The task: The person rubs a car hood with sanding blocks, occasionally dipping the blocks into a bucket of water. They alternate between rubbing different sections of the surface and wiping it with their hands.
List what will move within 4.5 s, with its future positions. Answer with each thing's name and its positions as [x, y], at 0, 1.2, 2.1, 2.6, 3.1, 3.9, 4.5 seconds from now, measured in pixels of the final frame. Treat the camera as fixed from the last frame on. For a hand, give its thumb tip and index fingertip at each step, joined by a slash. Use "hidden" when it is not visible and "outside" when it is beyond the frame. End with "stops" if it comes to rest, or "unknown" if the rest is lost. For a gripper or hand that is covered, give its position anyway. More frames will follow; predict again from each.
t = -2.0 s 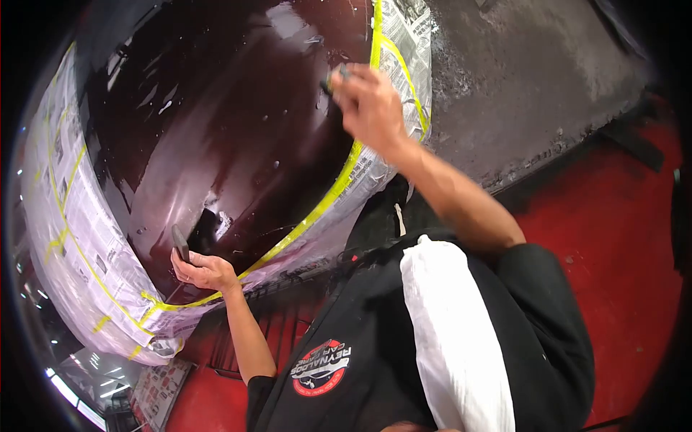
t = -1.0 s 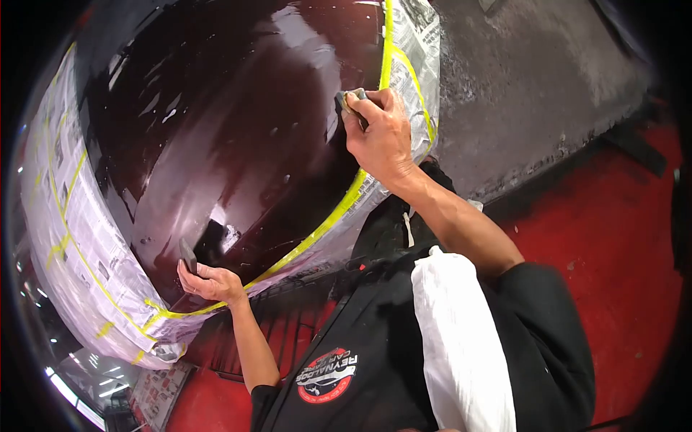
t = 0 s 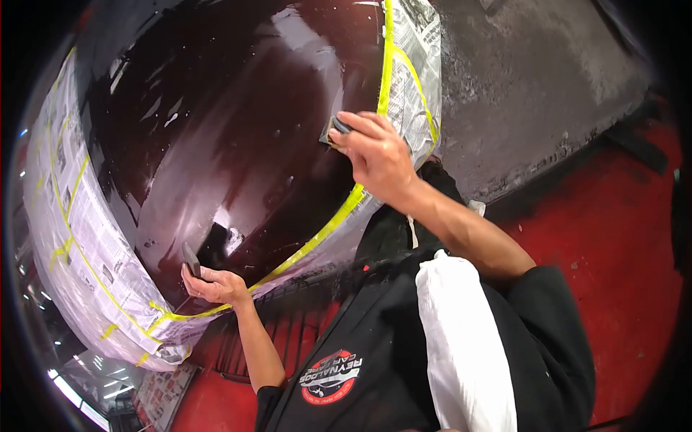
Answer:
flat gray-brown rubber block: [191, 260] [190, 260] [192, 259] [193, 260] [192, 259] [193, 260] [388, 49]
small sandpaper-wrapped sanding block: [336, 131] [341, 117] [345, 111] [348, 116] [339, 133] [337, 135] [465, 141]
left hand: [196, 264]/[183, 263] [195, 265]/[184, 264] [196, 262]/[183, 261] [197, 265]/[184, 262] [196, 262]/[183, 259] [197, 264]/[184, 261] [361, 45]/[388, 29]
right hand: [347, 140]/[334, 132] [346, 125]/[341, 115] [362, 123]/[347, 116] [364, 123]/[345, 114] [344, 142]/[339, 134] [340, 144]/[335, 134] [463, 145]/[464, 128]

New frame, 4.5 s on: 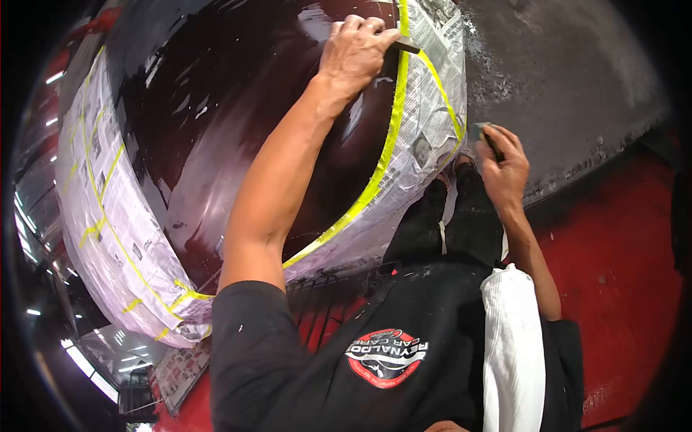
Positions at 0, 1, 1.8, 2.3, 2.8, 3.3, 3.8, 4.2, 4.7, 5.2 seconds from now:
flat gray-brown rubber block: [400, 44] [272, 165] [334, 214] [247, 224] stops
small sandpaper-wrapped sanding block: [484, 137] [523, 124] [460, 207] [383, 146] [361, 159] [369, 130] [364, 116] [374, 148] [372, 129] [363, 120]
left hand: [373, 41]/[399, 25] [272, 188]/[255, 162] [316, 225]/[336, 210] [249, 236]/[241, 221] stops
right hand: [482, 141]/[483, 123] [522, 128]/[522, 116] [456, 211]/[466, 196] [392, 162]/[386, 145] [359, 165]/[360, 150] [369, 151]/[368, 129] [368, 131]/[365, 114] [378, 163]/[376, 147] [392, 145]/[380, 135] [383, 135]/[366, 125]

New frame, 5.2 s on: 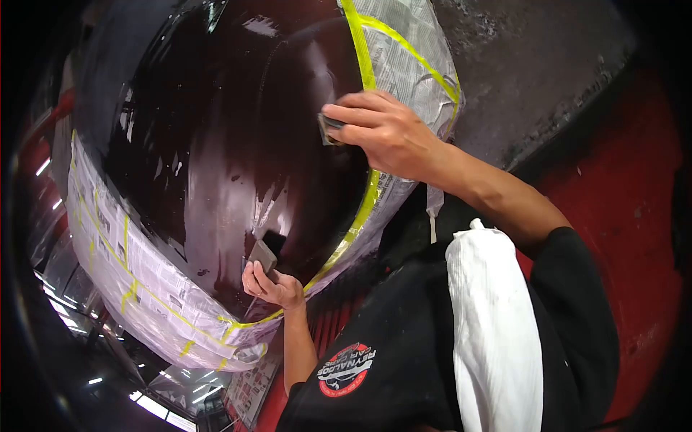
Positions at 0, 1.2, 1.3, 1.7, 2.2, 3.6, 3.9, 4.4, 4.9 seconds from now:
flat gray-brown rubber block: [262, 258] [263, 259] [263, 259] [265, 260] [267, 258] [265, 255] [264, 256] [265, 254] [362, 67]
small sandpaper-wrapped sanding block: [332, 127] [352, 143] [332, 121] [346, 156] [345, 95] [348, 119] [348, 112] [326, 156] [401, 165]
left hand: [267, 268]/[254, 259] [268, 269]/[252, 260] [271, 271]/[255, 262] [266, 267]/[256, 259] [270, 268]/[256, 259] [267, 263]/[259, 256] [268, 264]/[258, 258] [265, 269]/[256, 258] [330, 74]/[361, 57]
right hand: [361, 135]/[336, 132] [367, 156]/[355, 143] [350, 136]/[332, 123] [356, 171]/[342, 157] [348, 115]/[345, 99] [348, 129]/[347, 113] [349, 121]/[348, 104] [339, 166]/[327, 156] [414, 185]/[404, 173]

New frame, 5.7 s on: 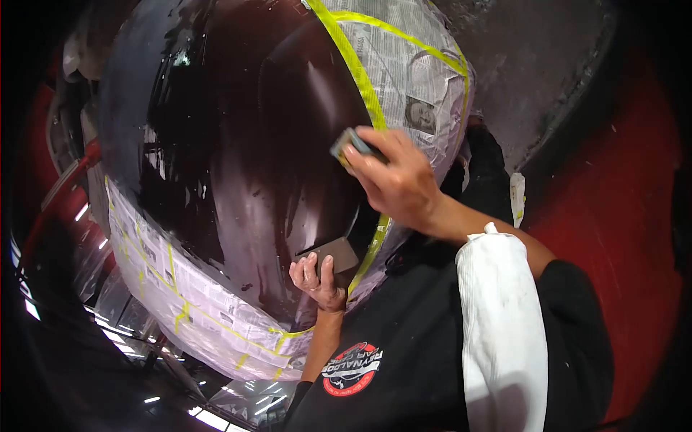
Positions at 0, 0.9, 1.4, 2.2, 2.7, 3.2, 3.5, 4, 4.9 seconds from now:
flat gray-brown rubber block: [333, 258] [334, 259] [334, 258] [333, 257] [332, 257] [332, 257] [333, 257] [333, 256] outside
small sandpaper-wrapped sanding block: [347, 147] [336, 107] [329, 156] [333, 89] [341, 135] [350, 137] [348, 105] [333, 149] [579, 91]
left hand: [330, 268]/[329, 255] [337, 260]/[328, 254] [339, 260]/[330, 252] [341, 261]/[326, 253] [339, 260]/[326, 252] [338, 260]/[328, 253] [340, 261]/[328, 252] [332, 263]/[329, 251] [264, 4]/outside
right hand: [360, 165]/[350, 148] [347, 127]/[334, 105] [339, 172]/[330, 163] [335, 106]/[329, 96] [348, 154]/[343, 140] [355, 153]/[351, 139] [348, 120]/[343, 105] [339, 157]/[333, 149] [574, 94]/[579, 87]

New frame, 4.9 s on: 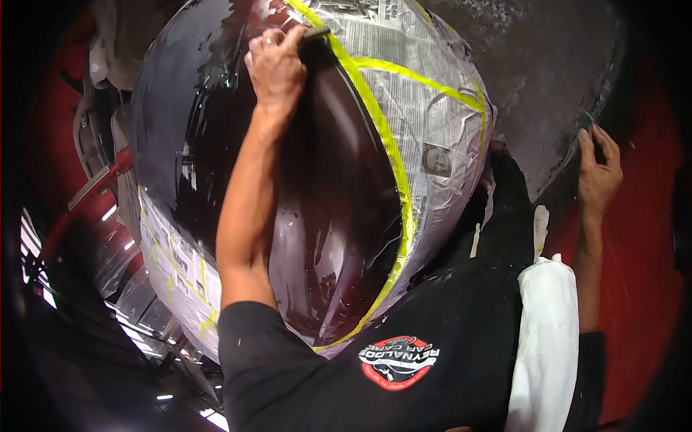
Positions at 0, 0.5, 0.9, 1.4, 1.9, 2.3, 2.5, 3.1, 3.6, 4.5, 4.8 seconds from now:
flat gray-brown rubber block: [310, 36] [207, 56] [372, 102] [374, 290] [342, 311] [371, 206] [349, 287] [318, 319] [318, 324] stops
small sandpaper-wrapped sanding block: [588, 125] [578, 161] [543, 175] [511, 218] [497, 225] [453, 258] [480, 247] [360, 223] [333, 256] [339, 252] [343, 272]
left hand: [290, 47]/[304, 25] [209, 56]/[195, 44] [356, 108]/[371, 89] [366, 293]/[383, 287] [334, 317]/[344, 310] [343, 206]/[366, 190] [338, 289]/[353, 285] [326, 323]/[313, 319] [326, 326]/[310, 325] [316, 329]/[302, 330] [315, 328]/[305, 329]
right hand: [584, 129]/[589, 121] [577, 162]/[582, 153] [542, 180]/[549, 165] [510, 226]/[519, 209] [496, 234]/[504, 216] [453, 265]/[459, 252] [473, 256]/[486, 238] [364, 230]/[359, 214] [336, 260]/[328, 253] [344, 257]/[340, 249] [342, 272]/[334, 267]

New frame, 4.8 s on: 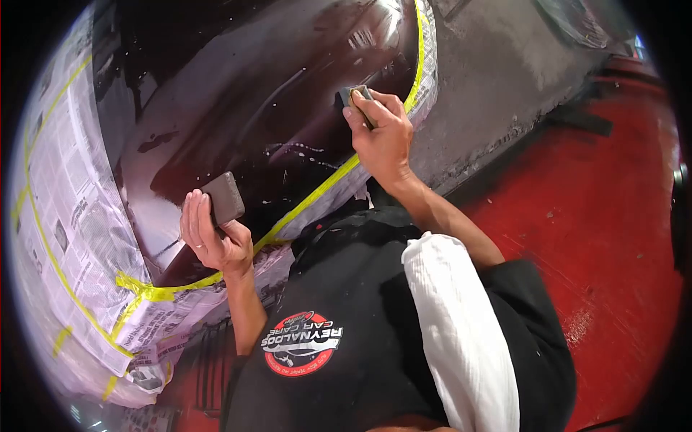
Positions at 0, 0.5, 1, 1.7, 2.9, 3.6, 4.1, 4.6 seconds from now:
flat gray-brown rubber block: [221, 200] [221, 200] [223, 196] [287, 139] hidden hidden outside [423, 59]
small sandpaper-wrapped sanding block: [355, 98] [379, 74] [369, 80] [500, 132] hidden outside outside [512, 38]
left hand: [213, 206]/[204, 192] [215, 205]/[205, 190] [216, 203]/[205, 187] [297, 129]/[272, 138] unknown
right hand: [351, 100]/[353, 85] [368, 83]/[373, 72] [369, 84]/[372, 75] [497, 132]/[505, 125] unknown

